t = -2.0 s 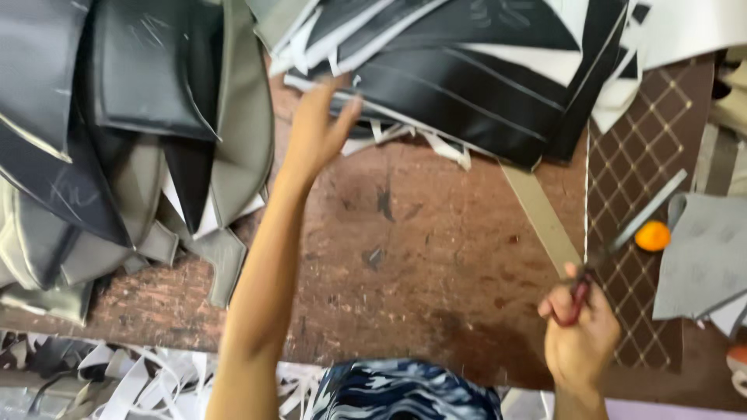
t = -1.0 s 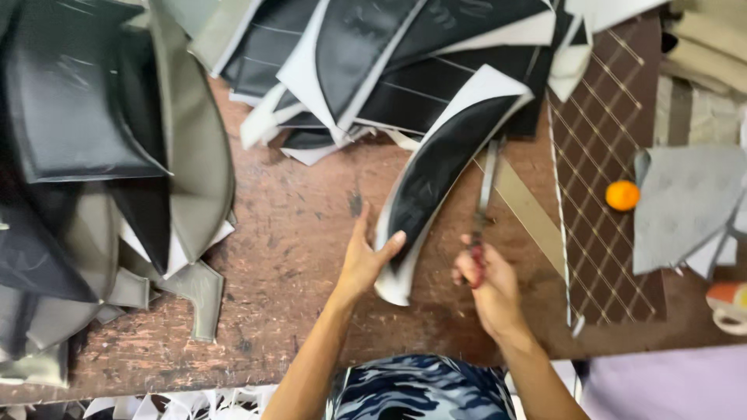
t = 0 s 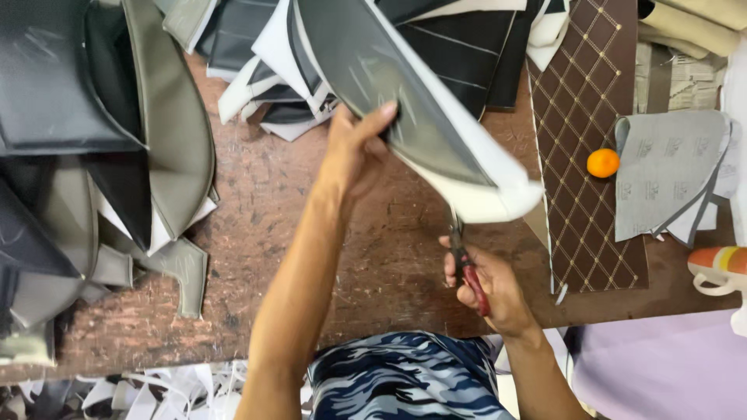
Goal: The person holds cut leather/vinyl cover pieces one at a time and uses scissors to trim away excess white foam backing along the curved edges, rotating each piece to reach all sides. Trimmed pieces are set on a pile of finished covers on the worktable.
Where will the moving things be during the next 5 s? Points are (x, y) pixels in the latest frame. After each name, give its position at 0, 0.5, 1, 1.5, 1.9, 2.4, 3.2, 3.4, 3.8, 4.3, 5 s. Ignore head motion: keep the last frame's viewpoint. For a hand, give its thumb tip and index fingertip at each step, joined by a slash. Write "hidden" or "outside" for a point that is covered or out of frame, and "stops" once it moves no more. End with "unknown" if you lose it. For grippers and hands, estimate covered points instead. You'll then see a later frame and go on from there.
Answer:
red-handled scissors: (459, 247) (466, 249) (457, 257) (453, 257) (449, 256) (447, 259) (456, 242) (458, 241) (455, 242) (453, 243) (464, 226)
black leaf-shaped vinyl cover piece: (391, 99) (357, 77) (368, 103) (367, 101) (368, 104) (369, 112) (398, 131) (396, 133) (399, 138) (419, 140) (432, 148)
left hand: (395, 109)/(380, 72) (348, 63)/(336, 27) (349, 80)/(344, 50) (357, 95)/(351, 63) (366, 108)/(361, 56) (378, 140)/(376, 90) (406, 194)/(410, 161) (407, 199)/(414, 163) (405, 199)/(412, 163) (408, 150)/(389, 62) (422, 195)/(393, 106)
right hand: (460, 284)/(446, 241) (480, 308)/(457, 263) (474, 328)/(447, 278) (465, 327)/(442, 281) (454, 327)/(439, 279) (459, 321)/(429, 273) (468, 307)/(433, 268) (467, 308)/(434, 259) (454, 308)/(433, 269) (457, 309)/(429, 269) (478, 285)/(445, 260)

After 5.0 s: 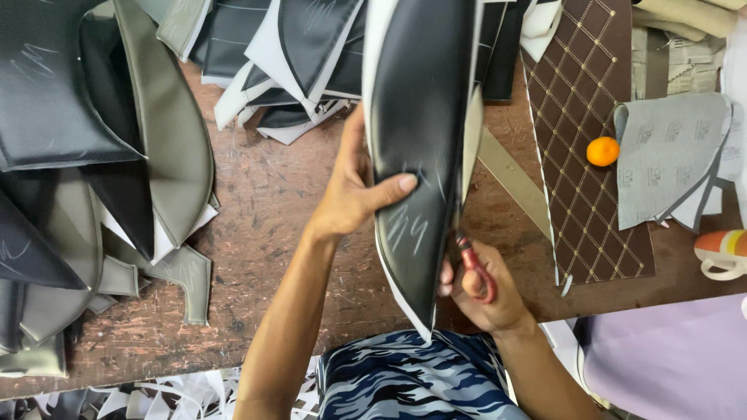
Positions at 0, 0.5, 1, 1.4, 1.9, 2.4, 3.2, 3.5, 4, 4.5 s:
red-handled scissors: (460, 213) (466, 186) (475, 167) (471, 163) (490, 129) (477, 130) (518, 201) (495, 212) (488, 218) (488, 225)
black leaf-shaped vinyl cover piece: (420, 134) (423, 152) (427, 171) (424, 179) (424, 193) (438, 116) (434, 80) (338, 32) (329, 48) (331, 43)
left hand: (414, 183)/(380, 95) (414, 207)/(394, 130) (417, 231)/(402, 154) (411, 235)/(398, 159) (405, 249)/(399, 178) (388, 185)/(371, 161) (389, 96)/(396, 93) (367, 50)/(358, 28) (357, 76)/(343, 38) (359, 72)/(350, 39)
right hand: (476, 271)/(443, 248) (484, 248)/(446, 225) (486, 220)/(455, 199) (477, 204)/(440, 182) (490, 180)/(453, 157) (450, 192)/(457, 146) (477, 263)/(493, 212) (499, 285)/(470, 230) (498, 296)/(473, 241) (521, 309)/(469, 250)

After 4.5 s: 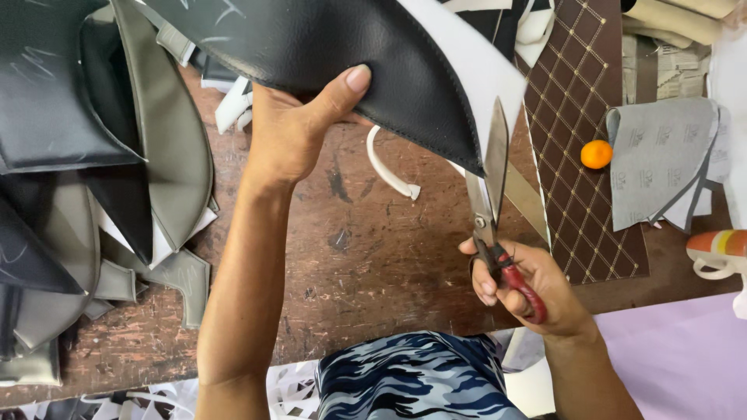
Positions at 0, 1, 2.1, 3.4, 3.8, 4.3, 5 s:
red-handled scissors: (483, 223) (475, 236) (462, 240) (460, 242) (451, 236) (450, 230) (456, 223)
black leaf-shaped vinyl cover piece: (333, 47) (343, 61) (364, 109) (391, 140) (387, 135) (395, 136) (414, 140)
left hand: (359, 74)/(351, 43) (374, 105)/(368, 68) (391, 166)/(393, 143) (399, 202)/(414, 138) (405, 190)/(411, 152) (403, 209)/(412, 171) (416, 207)/(416, 138)
right hand: (516, 303)/(466, 248) (522, 313)/(458, 266) (509, 312)/(451, 271) (491, 314)/(448, 273) (490, 306)/(442, 276) (477, 302)/(439, 267) (482, 298)/(437, 263)

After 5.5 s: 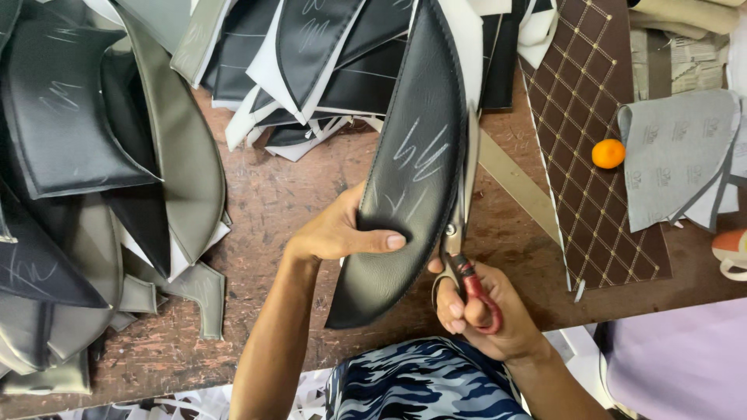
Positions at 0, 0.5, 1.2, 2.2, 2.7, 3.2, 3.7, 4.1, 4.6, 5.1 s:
red-handled scissors: (453, 231) (430, 245) (439, 243) (457, 224) (455, 224) (499, 210) (504, 207) (513, 197) (462, 178) (532, 202)
black leaf-shaped vinyl cover piece: (411, 163) (393, 172) (392, 199) (395, 236) (391, 244) (50, 234) (221, 127) stops
looped white foam offcuts: (325, 251) (325, 251) (325, 251) (325, 251) (325, 251) (325, 251) (325, 251) (302, 279) hidden hidden
left hand: (401, 246)/(414, 183) (405, 189)/(398, 109) (393, 218)/(392, 121) (397, 255)/(413, 165) (391, 262)/(410, 177) (154, 271)/(55, 181) unknown
right hand: (477, 313)/(433, 267) (461, 328)/(413, 282) (466, 320)/(426, 275) (488, 302)/(454, 284) (479, 300)/(450, 274) (512, 280)/(482, 243) (515, 267)/(491, 237) (526, 248)/(493, 224) (476, 227)/(452, 208) (514, 263)/(509, 225)

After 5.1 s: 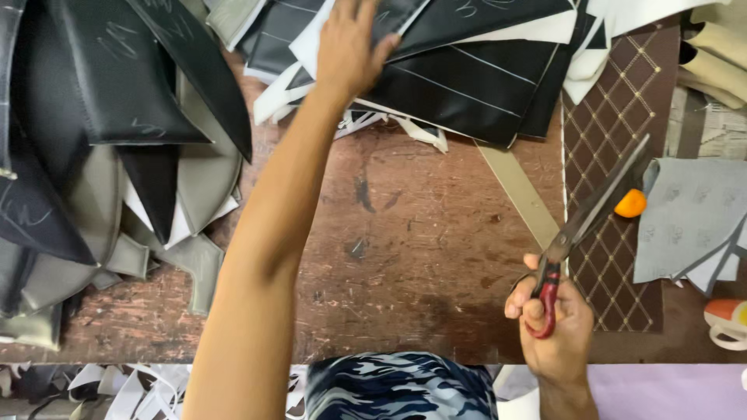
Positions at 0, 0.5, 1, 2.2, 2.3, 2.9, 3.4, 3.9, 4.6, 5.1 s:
red-handled scissors: (560, 244) (525, 249) (457, 281) (455, 288) (454, 287) (453, 296) (455, 289) (455, 281) (459, 259) (461, 248)
black crescent vinyl piece with foam border: (391, 18) (382, 32) (387, 141) (396, 139) (398, 141) (401, 156) (409, 165) (413, 171) (420, 182) (421, 189)
left hand: (398, 36)/outside (373, 22)/outside (395, 197)/(398, 183) (405, 189)/(405, 169) (405, 196)/(406, 175) (410, 221)/(410, 199) (413, 242)/(414, 218) (414, 258)/(416, 236) (414, 274)/(417, 250) (412, 284)/(416, 257)
right hand: (532, 303)/(528, 261) (508, 305)/(499, 269) (463, 322)/(442, 301) (470, 345)/(443, 317) (472, 343)/(442, 315) (466, 331)/(435, 310) (460, 321)/(454, 322) (456, 298)/(441, 292) (462, 280)/(449, 277) (457, 266)/(449, 265)

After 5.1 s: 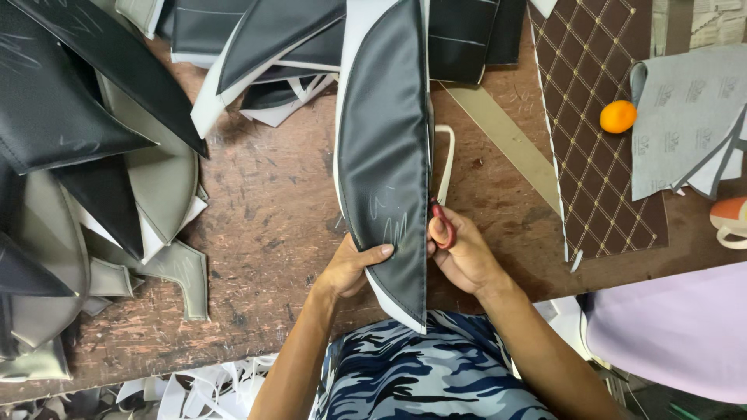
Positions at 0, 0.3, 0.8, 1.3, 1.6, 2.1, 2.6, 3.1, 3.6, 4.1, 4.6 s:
red-handled scissors: (435, 201) (441, 188) (445, 167) (472, 181) (486, 181) (497, 175) (505, 170) (550, 171) (544, 164) (482, 142) (422, 189)
black crescent vinyl piece with foam border: (384, 146) (390, 164) (394, 167) (409, 118) (419, 131) (420, 149) (420, 154) (282, 141) (185, 88) stops
long thin white foam strip: (448, 161) (448, 161) (448, 161) (448, 161) (448, 161) (448, 161) (448, 161) (448, 161) (447, 95) (276, 327) hidden
left hand: (391, 249)/(394, 219) (391, 258)/(395, 226) (395, 266)/(398, 233) (356, 220)/(372, 169) (366, 177)/(352, 132) (370, 196)/(355, 151) (366, 205)/(356, 159) (201, 158)/(212, 91) (455, 209)/(459, 165) (293, 350)/(283, 325) (301, 170)/(305, 162)
right hand: (434, 221)/(427, 221) (440, 204)/(426, 203) (441, 189)/(430, 188) (447, 224)/(448, 183) (476, 248)/(452, 199) (491, 247)/(468, 211) (492, 237)/(475, 202) (540, 259)/(513, 201) (530, 241)/(514, 197) (464, 204)/(456, 174) (432, 233)/(417, 217)

